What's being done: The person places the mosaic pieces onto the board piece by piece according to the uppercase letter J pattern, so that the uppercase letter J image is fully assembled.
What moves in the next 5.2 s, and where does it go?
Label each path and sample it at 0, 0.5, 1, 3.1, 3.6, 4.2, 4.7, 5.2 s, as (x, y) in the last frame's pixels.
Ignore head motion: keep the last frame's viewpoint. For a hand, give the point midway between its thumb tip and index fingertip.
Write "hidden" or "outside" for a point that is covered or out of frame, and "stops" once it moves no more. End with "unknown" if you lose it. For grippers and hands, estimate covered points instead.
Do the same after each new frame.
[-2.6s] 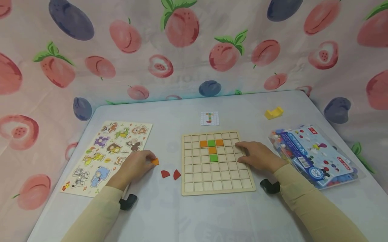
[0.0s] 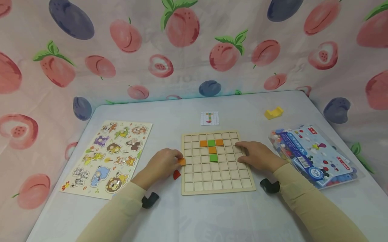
orange square tile: (182, 162) (188, 163) (195, 166) (208, 168) (210, 168) (212, 167) stops
left hand: (183, 162) (189, 163) (196, 165) (209, 167) (211, 167) stops

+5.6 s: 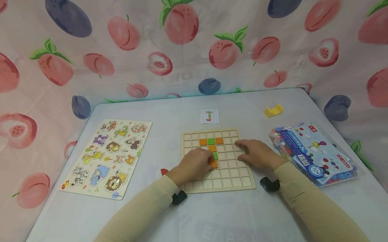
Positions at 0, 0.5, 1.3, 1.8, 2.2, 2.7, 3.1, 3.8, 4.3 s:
left hand: (214, 165) (214, 165) (214, 165) (212, 160) (212, 160) (208, 159) (200, 157) (187, 159) (180, 163)

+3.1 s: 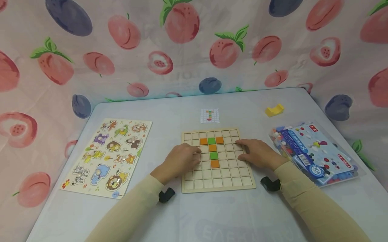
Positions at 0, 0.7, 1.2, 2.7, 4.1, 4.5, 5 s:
red quarter-circle tile: hidden (177, 173) (177, 173) (177, 169) (177, 163) stops
left hand: (200, 157) (187, 158) (181, 162) (181, 169) (180, 163) (178, 163) (177, 162)

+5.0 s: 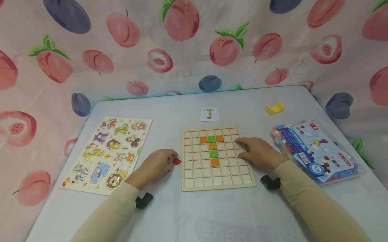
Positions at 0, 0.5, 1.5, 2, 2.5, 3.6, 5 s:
red quarter-circle tile: (176, 161) (176, 161) (186, 161) (197, 164) (206, 168) (213, 171) (216, 170)
left hand: (176, 160) (177, 162) (187, 163) (198, 165) (206, 168) (215, 171) (216, 170)

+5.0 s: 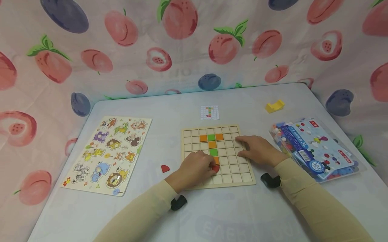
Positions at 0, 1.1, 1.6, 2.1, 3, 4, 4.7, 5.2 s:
left hand: (215, 169) (219, 167) (219, 166) (216, 164) (190, 161) (170, 168) stops

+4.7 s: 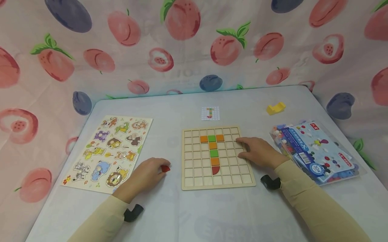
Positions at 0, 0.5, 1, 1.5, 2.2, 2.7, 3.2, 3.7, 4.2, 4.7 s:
red quarter-circle tile: (166, 169) (167, 170) (169, 171) (170, 172) (173, 172) (181, 167) (193, 166) (196, 167) (200, 170) (202, 171)
left hand: (169, 170) (170, 170) (172, 172) (172, 173) (176, 172) (186, 169) (197, 168) (201, 169) (204, 171) (206, 170)

